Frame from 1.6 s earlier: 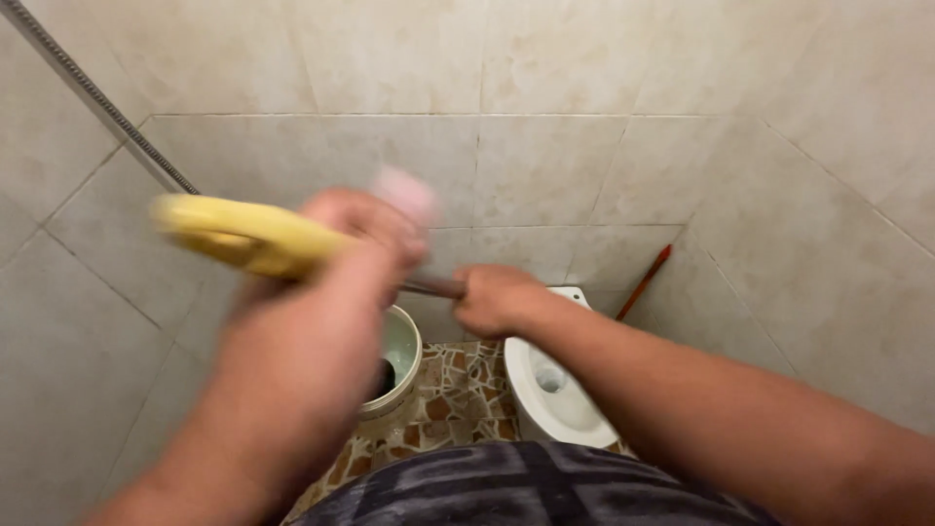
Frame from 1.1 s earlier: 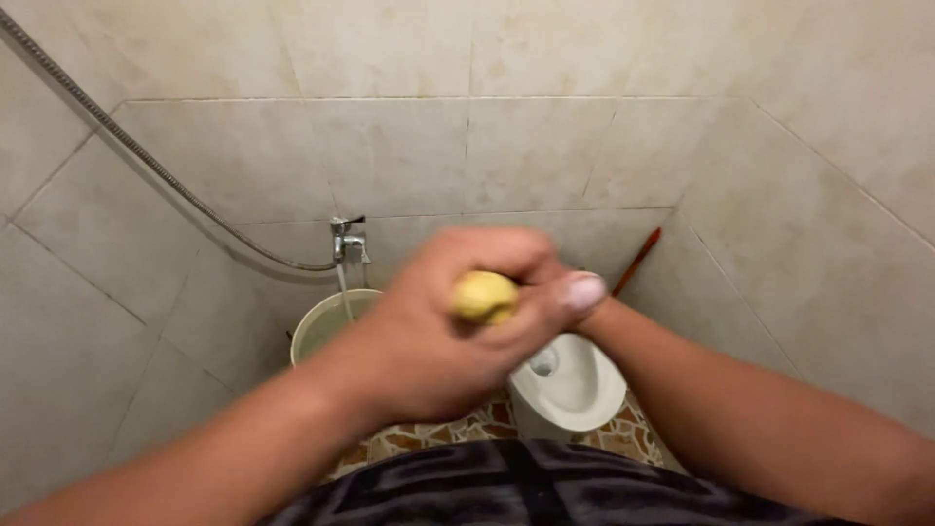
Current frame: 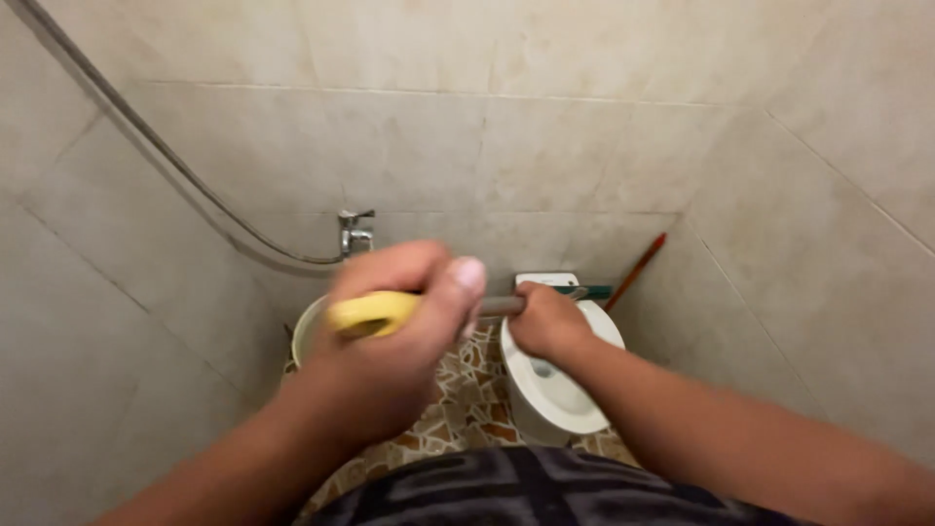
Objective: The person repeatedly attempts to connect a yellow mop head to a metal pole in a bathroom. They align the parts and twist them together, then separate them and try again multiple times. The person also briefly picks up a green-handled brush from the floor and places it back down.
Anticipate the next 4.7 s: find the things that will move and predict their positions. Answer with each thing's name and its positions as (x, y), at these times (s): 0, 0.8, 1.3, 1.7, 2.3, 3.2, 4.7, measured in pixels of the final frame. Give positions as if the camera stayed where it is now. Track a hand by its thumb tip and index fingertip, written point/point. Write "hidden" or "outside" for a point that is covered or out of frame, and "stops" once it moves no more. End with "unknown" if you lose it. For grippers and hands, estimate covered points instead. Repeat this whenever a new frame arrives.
long scrub brush with yellow grip and green head: (501, 305) (492, 299) (480, 299) (452, 307) (459, 309) (395, 320) (272, 240)
chrome faucet handle: (355, 216) (355, 216) (355, 216) (355, 216) (355, 216) (355, 216) (302, 184)
left hand: (475, 262)/(454, 321) (470, 271)/(429, 330) (449, 257)/(429, 313) (432, 277)/(400, 337) (413, 300)/(395, 340) (273, 320)/(296, 352) (227, 229)/(243, 242)
right hand: (511, 311)/(512, 304) (497, 314)/(495, 292) (488, 314)/(492, 296) (471, 323)/(475, 300) (471, 322)/(474, 296) (441, 328)/(444, 297) (314, 212)/(328, 207)

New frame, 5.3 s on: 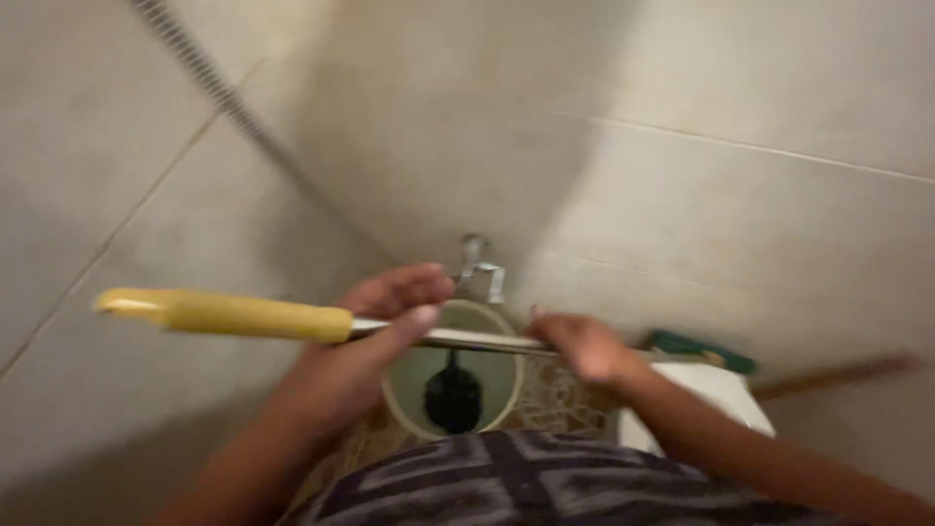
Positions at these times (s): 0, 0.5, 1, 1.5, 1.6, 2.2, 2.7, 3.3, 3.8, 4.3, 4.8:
long scrub brush with yellow grip and green head: (489, 342) (575, 440) outside outside outside outside outside outside outside outside outside
left hand: (434, 312)/(447, 287) (472, 248)/(460, 332) unknown
right hand: (546, 307)/(540, 331) (595, 433)/(599, 454) outside/(688, 523) outside outside outside outside outside outside outside outside

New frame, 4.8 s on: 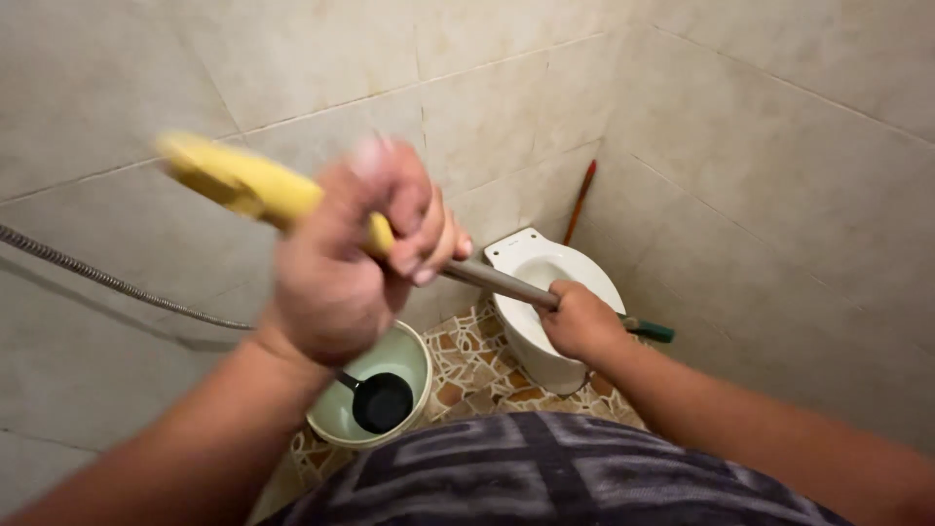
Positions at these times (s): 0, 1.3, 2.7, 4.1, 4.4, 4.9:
long scrub brush with yellow grip and green head: (519, 289) (499, 304) (540, 316) (548, 287) (463, 287) (396, 325)
left hand: (366, 143)/(394, 231) (239, 62)/(285, 191) (420, 179)/(422, 288) (469, 138)/(468, 248) (162, 27)/(138, 167) (300, 206)/(270, 298)
right hand: (535, 304)/(544, 309) (511, 326)/(533, 332) (545, 326)/(557, 330) (551, 302)/(561, 309) (468, 309)/(480, 312) (395, 349)/(426, 338)

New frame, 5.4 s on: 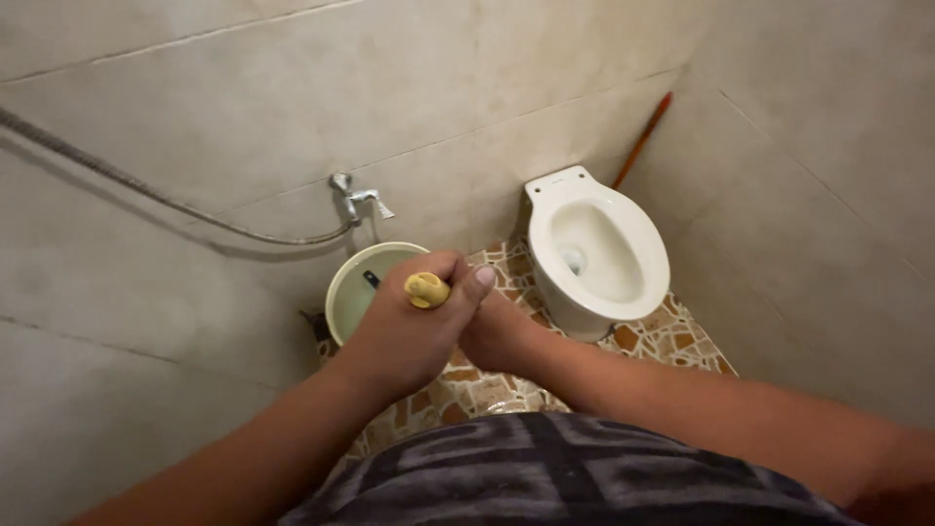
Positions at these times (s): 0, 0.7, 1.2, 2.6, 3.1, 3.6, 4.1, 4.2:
long scrub brush with yellow grip and green head: (453, 304) (438, 323) (446, 304) (575, 350) (612, 338) (684, 367) (767, 317) (765, 323)
left hand: (489, 276)/(467, 307) (436, 342)/(421, 371) (444, 277)/(437, 311) (603, 313)/(568, 366) (681, 326)/(619, 344) (740, 394)/(680, 393) outside/(856, 330) outside/(863, 326)
right hand: (428, 313)/(412, 285) (416, 354)/(428, 339) (417, 331)/(402, 312) (534, 362)/(526, 356) (575, 351)/(557, 318) (609, 370)/(603, 356) (679, 316)/(668, 309) (677, 321)/(668, 317)

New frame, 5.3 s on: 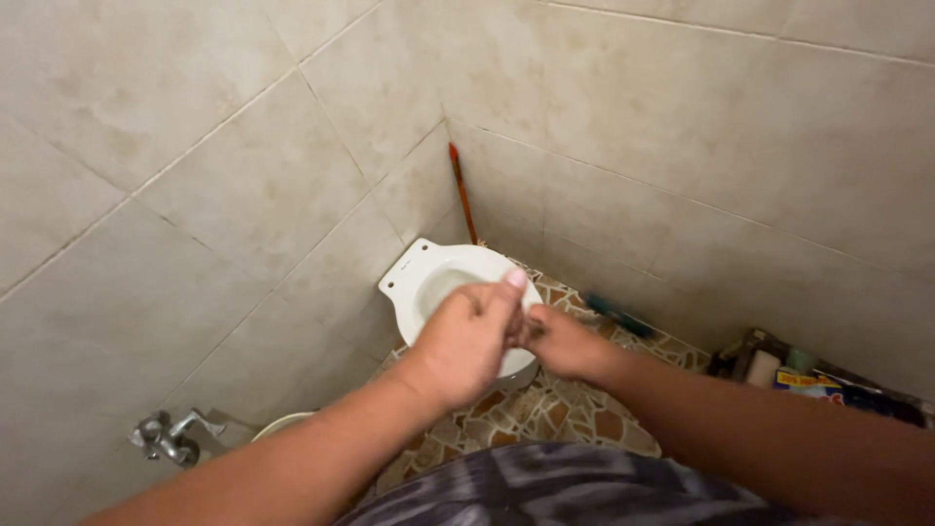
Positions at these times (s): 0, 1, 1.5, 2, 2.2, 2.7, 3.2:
long scrub brush with yellow grip and green head: (532, 327) (498, 352) (450, 427) (443, 495) (500, 517) outside outside
left hand: (522, 276)/(511, 340) (477, 318)/(465, 354) (402, 415)/(386, 434) (382, 518)/(377, 514) outside outside outside
right hand: (518, 341)/(507, 336) (483, 338)/(480, 331) (440, 394)/(449, 379) (438, 441)/(432, 400) (482, 451)/(482, 440) outside outside/(371, 500)

